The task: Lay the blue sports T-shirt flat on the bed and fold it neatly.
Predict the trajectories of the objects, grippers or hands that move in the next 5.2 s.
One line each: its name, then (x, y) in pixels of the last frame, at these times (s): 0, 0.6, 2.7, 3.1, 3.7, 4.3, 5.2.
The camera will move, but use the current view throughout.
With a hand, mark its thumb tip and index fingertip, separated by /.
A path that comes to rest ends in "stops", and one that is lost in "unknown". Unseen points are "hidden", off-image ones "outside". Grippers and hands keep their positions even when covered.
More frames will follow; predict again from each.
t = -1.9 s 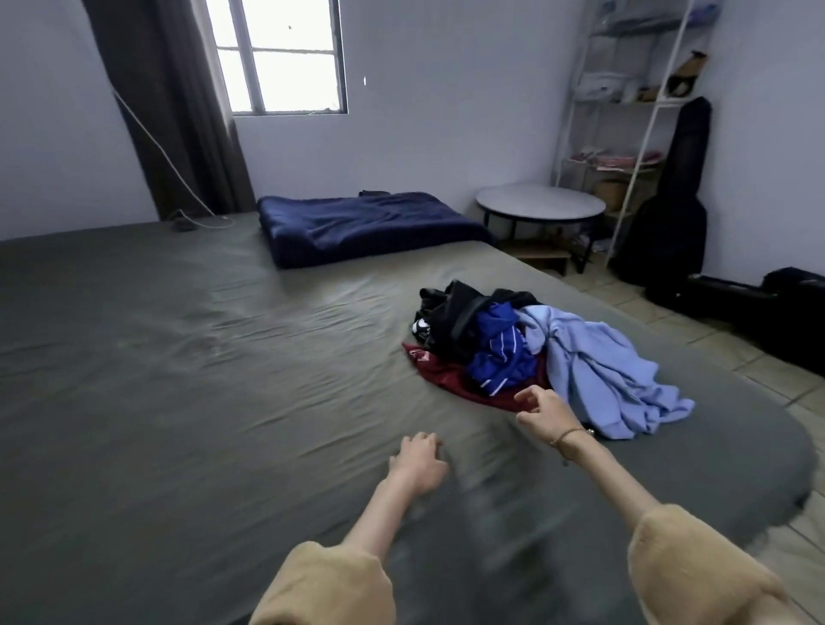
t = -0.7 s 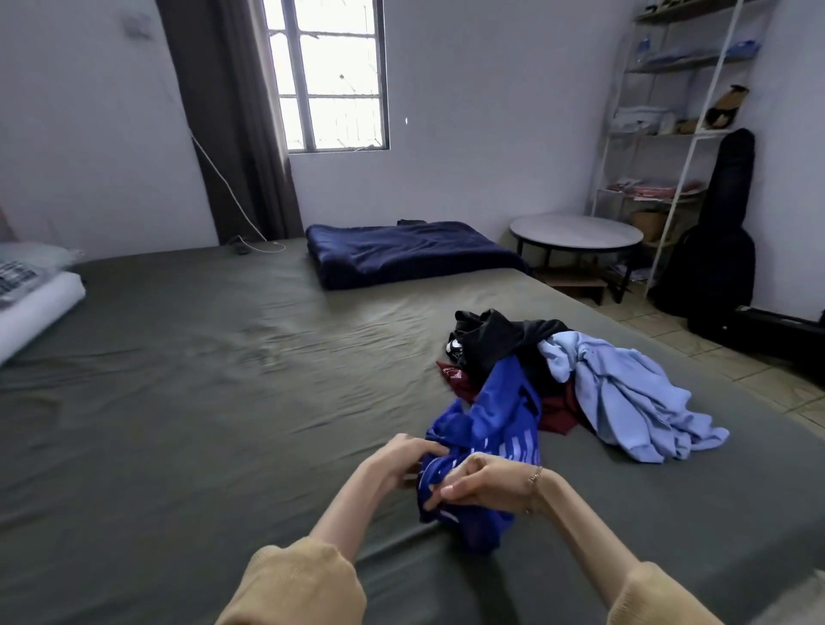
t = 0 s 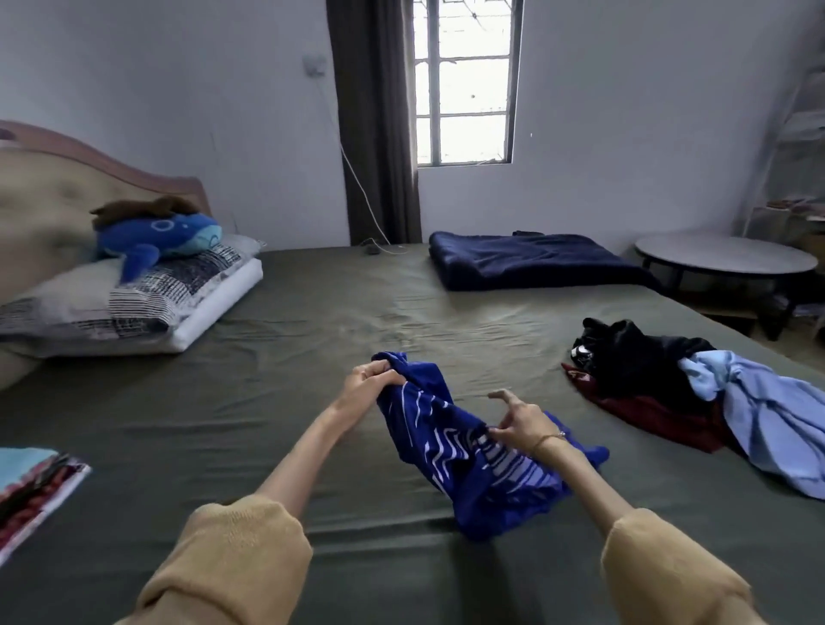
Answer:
blue sports T-shirt with white stripes: (474, 454) (372, 543) (373, 421) (366, 469) (369, 253) (385, 395) (399, 479)
left hand: (404, 382)/(402, 386) (251, 485)/(267, 470) (272, 441)/(271, 436) (286, 503)/(274, 527) (273, 198)/(270, 173) (290, 448)/(289, 442) (279, 566)/(264, 555)
right hand: (489, 432)/(486, 400) (381, 518)/(384, 461) (473, 393)/(479, 395) (473, 467)/(472, 491) (467, 174)/(452, 178) (492, 433)/(493, 438) (556, 539)/(572, 519)

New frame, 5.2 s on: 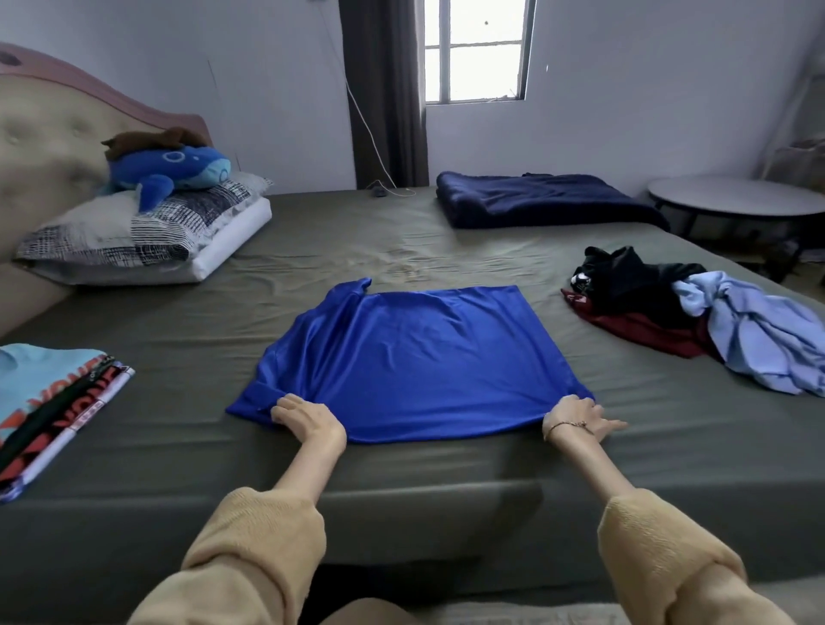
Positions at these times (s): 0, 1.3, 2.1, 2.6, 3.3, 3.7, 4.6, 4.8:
blue sports T-shirt with white stripes: (419, 365) (435, 362) (424, 358) (390, 359) (386, 364) (387, 366) (393, 370) (394, 368)
left hand: (318, 432)/(304, 425) (365, 429)/(371, 414) (258, 382)/(237, 387) (235, 384)/(240, 390) (237, 430)/(233, 438) (218, 436)/(200, 458) (199, 446)/(197, 447) (204, 445)/(181, 427)
right hand: (554, 422)/(570, 409) (525, 410)/(523, 399) (266, 458)/(275, 414) (271, 438)/(259, 443) (297, 420)/(314, 425) (295, 435)/(339, 393) (308, 457)/(317, 448) (313, 440)/(320, 434)

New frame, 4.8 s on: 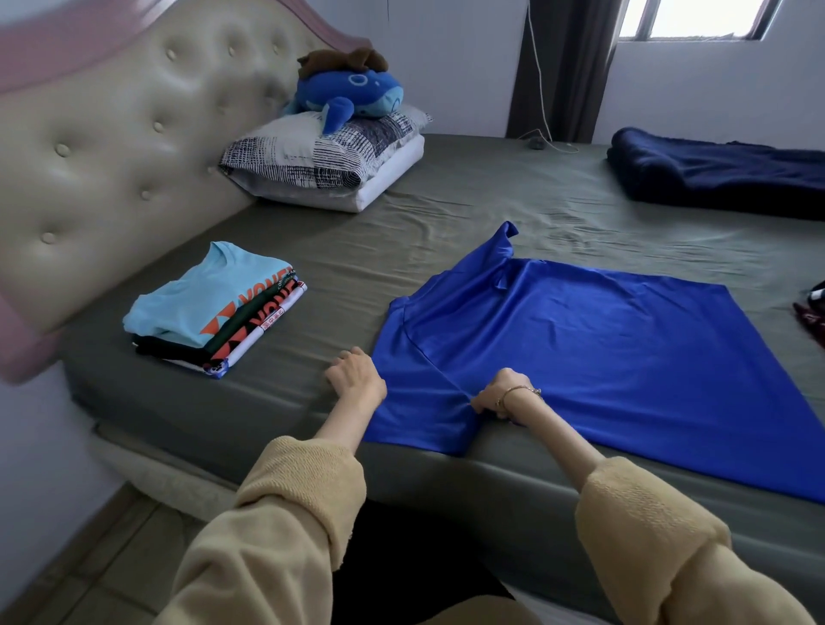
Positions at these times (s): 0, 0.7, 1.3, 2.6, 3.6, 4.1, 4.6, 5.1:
blue sports T-shirt with white stripes: (583, 354) (547, 338) (527, 296) (493, 282) (550, 312) (563, 315) (572, 315) (551, 302)
left hand: (369, 377)/(349, 354) (439, 280)/(427, 274) (444, 253)/(445, 265) (425, 261)/(422, 261) (503, 256)/(495, 258) (504, 245)/(493, 255) (507, 252)/(494, 259) (497, 235)/(492, 242)
right hand: (476, 405)/(487, 402) (514, 278)/(515, 273) (480, 240)/(498, 229) (457, 224)/(470, 229) (625, 280)/(620, 283) (668, 290)/(663, 282) (691, 291)/(685, 280) (616, 263)/(616, 262)

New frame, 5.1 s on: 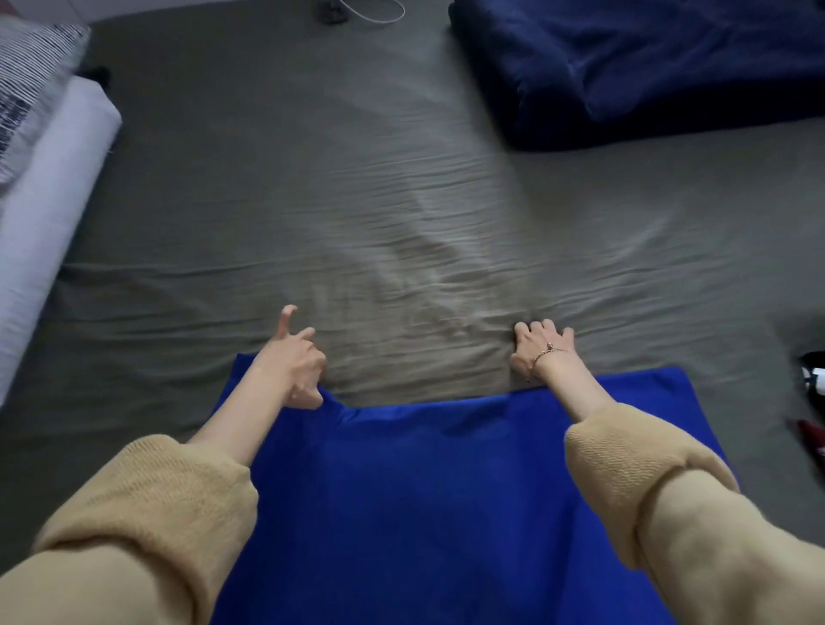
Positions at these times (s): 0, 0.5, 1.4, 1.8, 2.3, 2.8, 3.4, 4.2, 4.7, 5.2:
blue sports T-shirt with white stripes: (445, 522) (437, 519) (437, 522) (430, 526) (432, 531) (449, 530) (463, 568) (441, 535) (424, 531) (416, 544)
left hand: (310, 380)/(309, 383) (318, 369)/(308, 379) (316, 361)/(285, 363) (267, 362)/(268, 359) (250, 359)/(248, 366) (261, 360)/(240, 334) (266, 429)/(247, 397) (266, 429)/(238, 399) (266, 393)/(249, 356) (237, 427)/(212, 383)
right hand: (523, 351)/(519, 332) (523, 342)/(522, 331) (489, 374)/(511, 376) (518, 395)/(527, 392) (553, 394)/(562, 393) (599, 371)/(592, 346) (597, 484)/(616, 434) (312, 384)/(331, 382) (333, 371)/(343, 377) (336, 399)/(341, 382)

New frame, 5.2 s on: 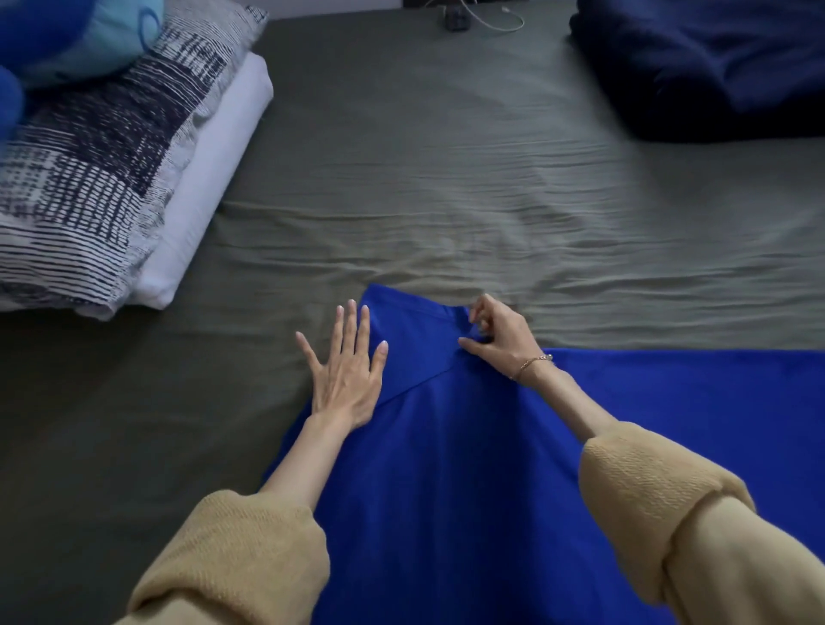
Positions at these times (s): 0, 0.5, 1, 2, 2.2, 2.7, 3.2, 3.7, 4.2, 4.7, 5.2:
blue sports T-shirt with white stripes: (548, 483) (565, 539) outside outside outside outside outside outside outside (643, 597) (655, 604)
left hand: (384, 341)/(359, 302) (382, 449)/(366, 382) outside/(336, 624) outside outside outside outside outside outside (489, 599)/(472, 566) outside/(711, 588)
right hand: (463, 340)/(473, 322) (462, 406)/(456, 378) outside/(422, 591) outside outside outside outside outside outside outside outside

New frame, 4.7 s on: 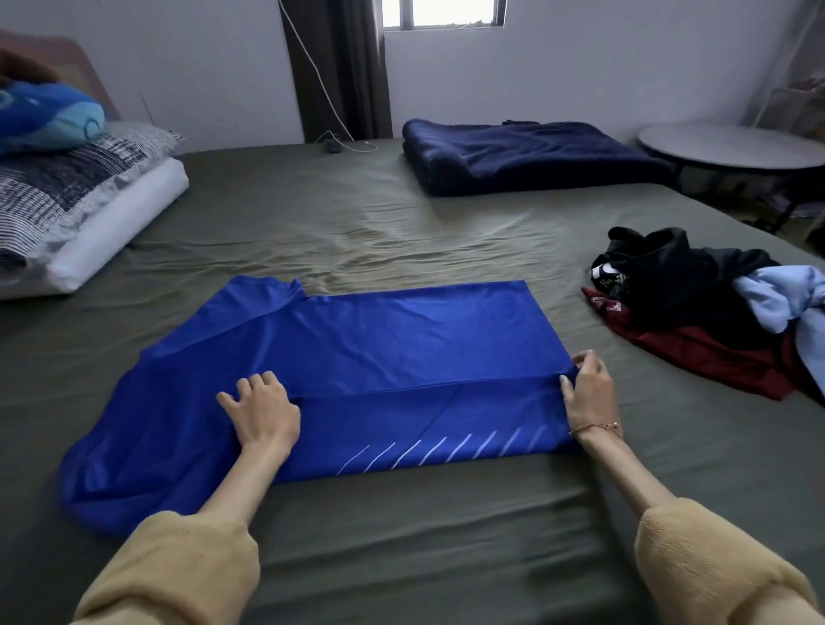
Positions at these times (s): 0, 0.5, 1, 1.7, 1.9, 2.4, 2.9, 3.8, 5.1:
blue sports T-shirt with white stripes: (367, 380) (373, 382) (365, 383) (336, 385) (328, 378) (321, 377) (327, 379) (325, 381) (333, 387)
left hand: (273, 398)/(268, 389) (412, 403)/(403, 366) (274, 410)/(299, 387) (66, 507)/(118, 466) (77, 486)/(102, 470) (90, 459)/(98, 476) (76, 463)/(94, 478) (88, 468)/(95, 460) (177, 483)/(196, 406)
right hand: (565, 377)/(574, 364) (516, 402)/(525, 366) (369, 437)/(361, 402) (202, 434)/(198, 426) (189, 376)/(208, 366) (202, 355)/(226, 366) (249, 378)/(272, 367) (244, 418)/(236, 410) (349, 472)/(313, 408)

